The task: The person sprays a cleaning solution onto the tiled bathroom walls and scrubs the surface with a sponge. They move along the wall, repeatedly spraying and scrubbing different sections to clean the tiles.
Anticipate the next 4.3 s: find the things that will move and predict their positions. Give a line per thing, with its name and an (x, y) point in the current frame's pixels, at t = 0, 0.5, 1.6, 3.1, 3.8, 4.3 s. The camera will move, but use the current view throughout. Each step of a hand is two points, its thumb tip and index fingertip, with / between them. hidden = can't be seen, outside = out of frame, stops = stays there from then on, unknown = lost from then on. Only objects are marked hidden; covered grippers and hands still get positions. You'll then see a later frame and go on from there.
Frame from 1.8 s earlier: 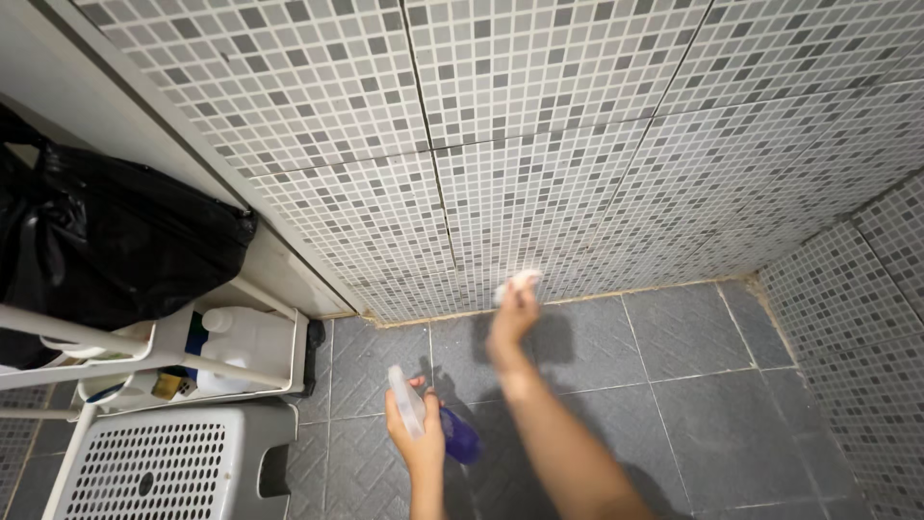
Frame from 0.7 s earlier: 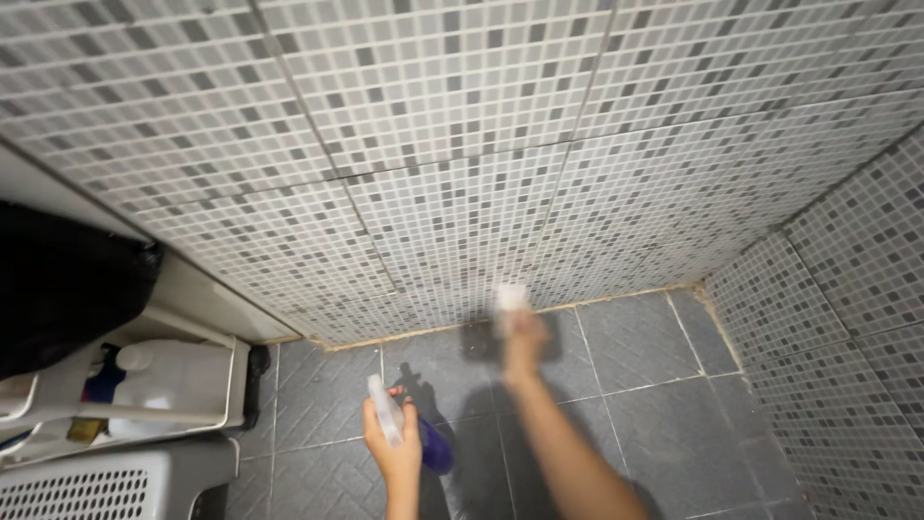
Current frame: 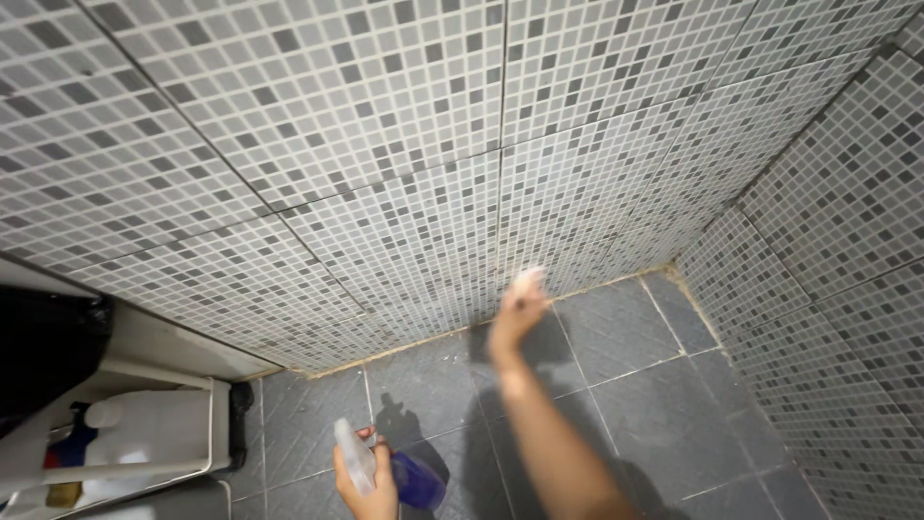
purple spray bottle with white trigger: (406, 477) (408, 474) (408, 478) outside outside outside
white sponge: (527, 280) (561, 312) (534, 334) (314, 401) (302, 382) (397, 370)
left hand: (380, 441)/(364, 433) (383, 440)/(365, 432) (381, 445)/(361, 436) (295, 503)/(271, 506) (298, 500)/(275, 501) (306, 505)/(284, 506)
right hand: (512, 288)/(527, 279) (568, 317)/(568, 303) (540, 338)/(537, 331) (316, 396)/(316, 379) (329, 399)/(301, 390) (433, 376)/(428, 368)

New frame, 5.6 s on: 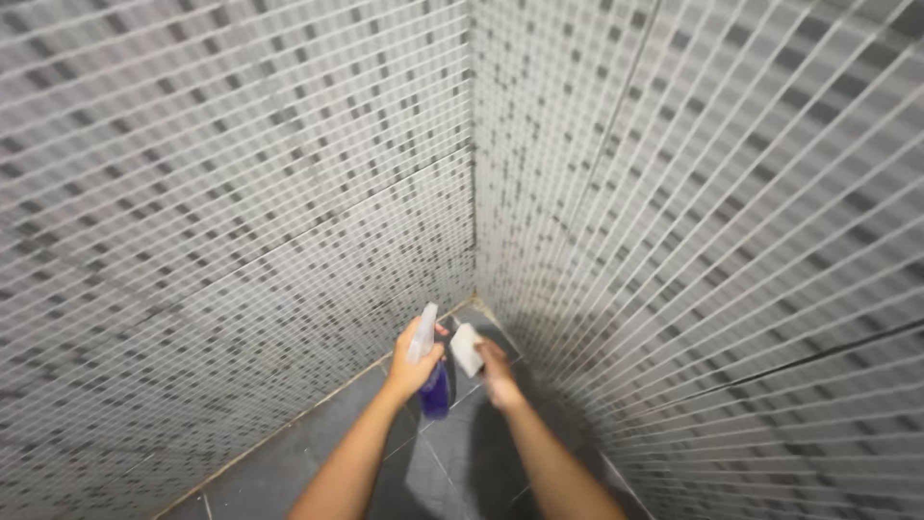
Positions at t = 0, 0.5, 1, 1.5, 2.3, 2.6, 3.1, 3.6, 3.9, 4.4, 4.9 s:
purple spray bottle with white trigger: (435, 387) (416, 346) (458, 332) (462, 334) (457, 345) (459, 341) (449, 346) (445, 344) (457, 352) (447, 352) (440, 362)
white sponge: (466, 348) (461, 320) (519, 336) (545, 265) (563, 259) (532, 288) (514, 245) (566, 275) (509, 242) (493, 283) (522, 244)
left hand: (440, 350)/(440, 334) (434, 305)/(433, 287) (473, 286)/(465, 269) (492, 290)/(490, 280) (490, 301)/(489, 287) (487, 297)/(487, 281) (473, 306)/(472, 294) (473, 303)/(472, 291) (483, 305)/(480, 294) (473, 305)/(471, 294) (467, 314)/(466, 304)
right hand: (478, 342)/(472, 337) (466, 316)/(460, 313) (537, 329)/(523, 329) (539, 295)/(539, 270) (562, 294)/(551, 268) (538, 318)/(538, 302) (520, 282)/(507, 255) (570, 306)/(550, 281) (505, 272)/(502, 251) (505, 316)/(507, 307) (532, 283)/(518, 256)

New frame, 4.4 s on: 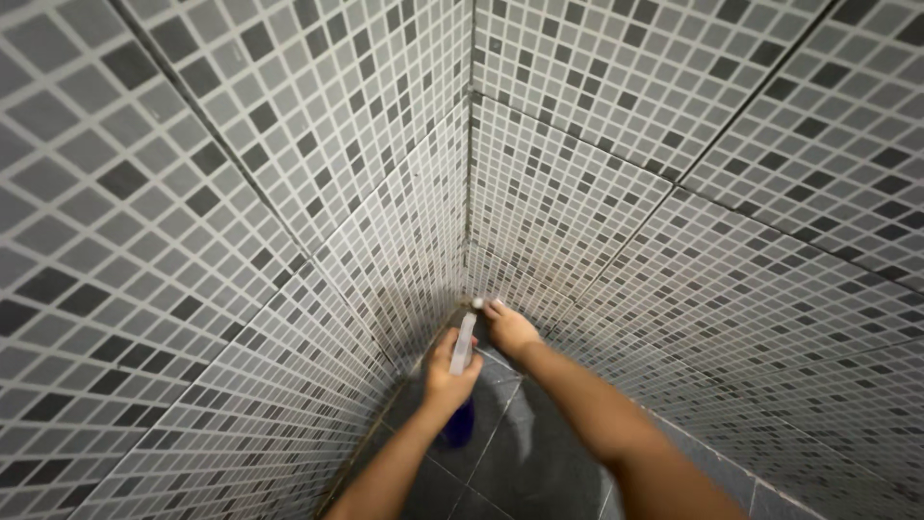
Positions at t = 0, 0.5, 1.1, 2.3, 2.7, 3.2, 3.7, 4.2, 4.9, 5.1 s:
purple spray bottle with white trigger: (461, 419) (454, 429) (449, 439) (472, 451) (443, 459) (468, 449) (494, 456) (475, 453) (460, 456) (471, 458)
white sponge: (484, 305) (516, 271) (562, 336) (533, 341) (612, 334) (569, 365) (604, 342) (667, 399) (657, 374) (555, 335)
left hand: (476, 354)/(470, 342) (470, 364)/(466, 351) (484, 372)/(475, 359) (502, 386)/(495, 368) (472, 398)/(468, 382) (512, 393)/(506, 373) (534, 400)/(528, 379) (515, 394)/(510, 375) (505, 401)/(501, 380) (518, 405)/(515, 387)
right hand: (505, 339)/(504, 327) (538, 313)/(514, 286) (592, 367)/(573, 348) (564, 375)/(550, 354) (634, 379)/(604, 358) (593, 401)/(586, 386) (616, 382)/(592, 354) (684, 429)/(654, 403) (662, 407)/(635, 385) (569, 370)/(552, 344)

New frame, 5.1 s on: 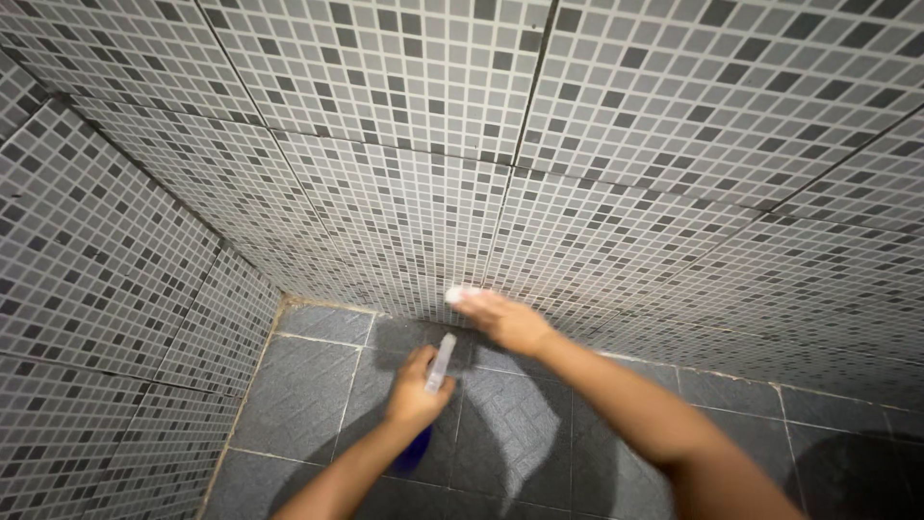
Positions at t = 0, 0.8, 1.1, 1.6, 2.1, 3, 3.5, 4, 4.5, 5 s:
purple spray bottle with white trigger: (414, 448) (489, 368) (494, 399) (472, 415) (468, 418) (482, 424) (563, 365) (528, 424) (535, 431) (539, 430)
white sponge: (463, 295) (649, 364) (626, 299) (643, 325) (602, 339) (594, 320) (705, 386) (665, 350) (679, 343) (602, 348)
left hand: (445, 377)/(437, 360) (554, 359)/(548, 336) (527, 344)/(522, 326) (490, 363)/(489, 349) (484, 369)/(483, 354) (511, 376)/(509, 359) (629, 373)/(628, 356) (562, 378)/(559, 363) (565, 383)/(561, 370) (568, 381)/(567, 364)
right hand: (487, 323)/(463, 305) (643, 366)/(670, 357) (615, 312)/(640, 311) (627, 324)/(645, 330) (592, 339)/(602, 342) (581, 331)/(590, 326) (699, 384)/(722, 391) (658, 350)/(683, 351) (676, 346)/(699, 345) (607, 350)/(625, 350)

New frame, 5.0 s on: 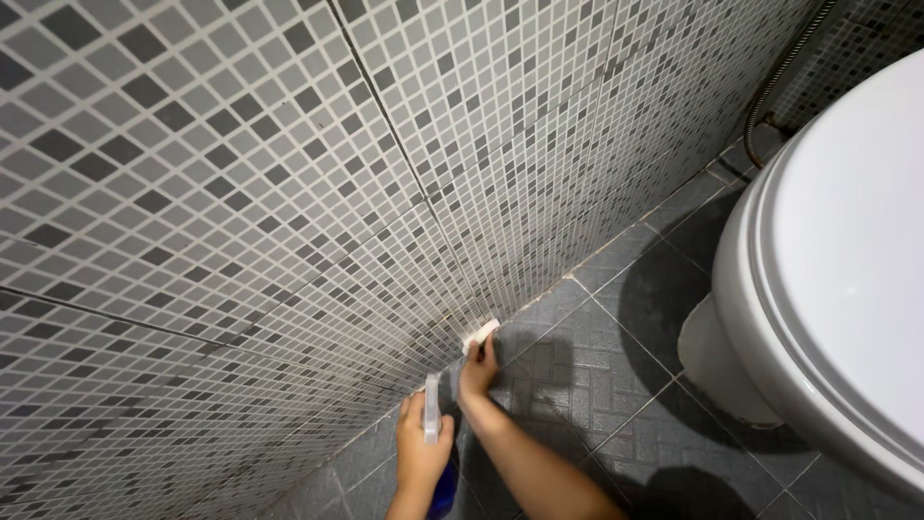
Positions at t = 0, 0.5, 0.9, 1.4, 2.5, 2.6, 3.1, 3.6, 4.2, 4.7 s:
purple spray bottle with white trigger: (445, 484) (441, 483) (441, 487) (431, 490) (414, 495) (416, 497) (397, 392) (397, 479) (409, 489) (424, 468)
white sponge: (481, 335) (529, 248) (553, 264) (489, 311) (474, 259) (435, 296) (551, 289) (458, 191) (433, 248) (459, 249)
left hand: (442, 415)/(432, 401) (442, 418)/(428, 399) (440, 419)/(428, 407) (427, 428)/(418, 416) (402, 442)/(394, 428) (397, 441)/(386, 429) (452, 350)/(442, 334) (369, 417)/(357, 400) (383, 429)/(371, 413) (403, 410)/(391, 393)
right hand: (485, 334)/(499, 321) (523, 270)/(544, 253) (543, 269)/(562, 258) (496, 301)/(514, 290) (461, 279)/(481, 258) (426, 317)/(439, 294) (560, 307)/(565, 277) (445, 238)/(470, 210) (439, 268)/(440, 260) (459, 272)/(476, 250)

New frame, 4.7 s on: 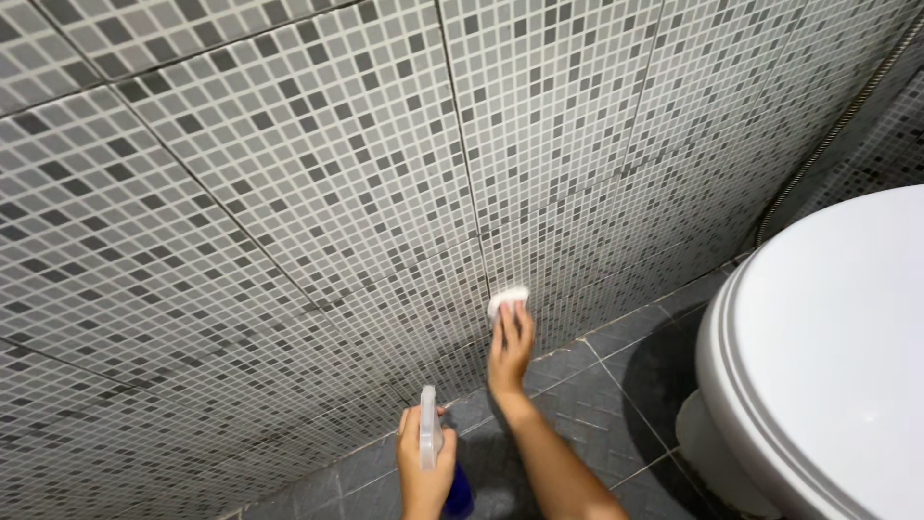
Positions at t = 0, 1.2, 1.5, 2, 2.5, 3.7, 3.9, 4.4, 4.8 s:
purple spray bottle with white trigger: (458, 488) (457, 480) (460, 477) (455, 474) (453, 475) (385, 490) (386, 500) (387, 498) (376, 507)
white sponge: (508, 300) (608, 263) (514, 256) (487, 261) (531, 299) (422, 361) (527, 293) (451, 358) (432, 253)
left hand: (445, 432)/(438, 414) (446, 414)/(441, 396) (449, 415)/(444, 398) (443, 414)/(439, 397) (442, 413)/(436, 402) (366, 432)/(356, 419) (365, 442)/(357, 428) (363, 446)/(356, 430) (352, 450)/(343, 435)
right hand: (506, 321)/(523, 304) (589, 271)/(600, 255) (528, 275)/(534, 255) (498, 287)/(490, 272) (526, 313)/(545, 296) (437, 370)/(420, 362) (509, 313)/(506, 298) (462, 367)/(442, 363) (433, 288)/(415, 276)

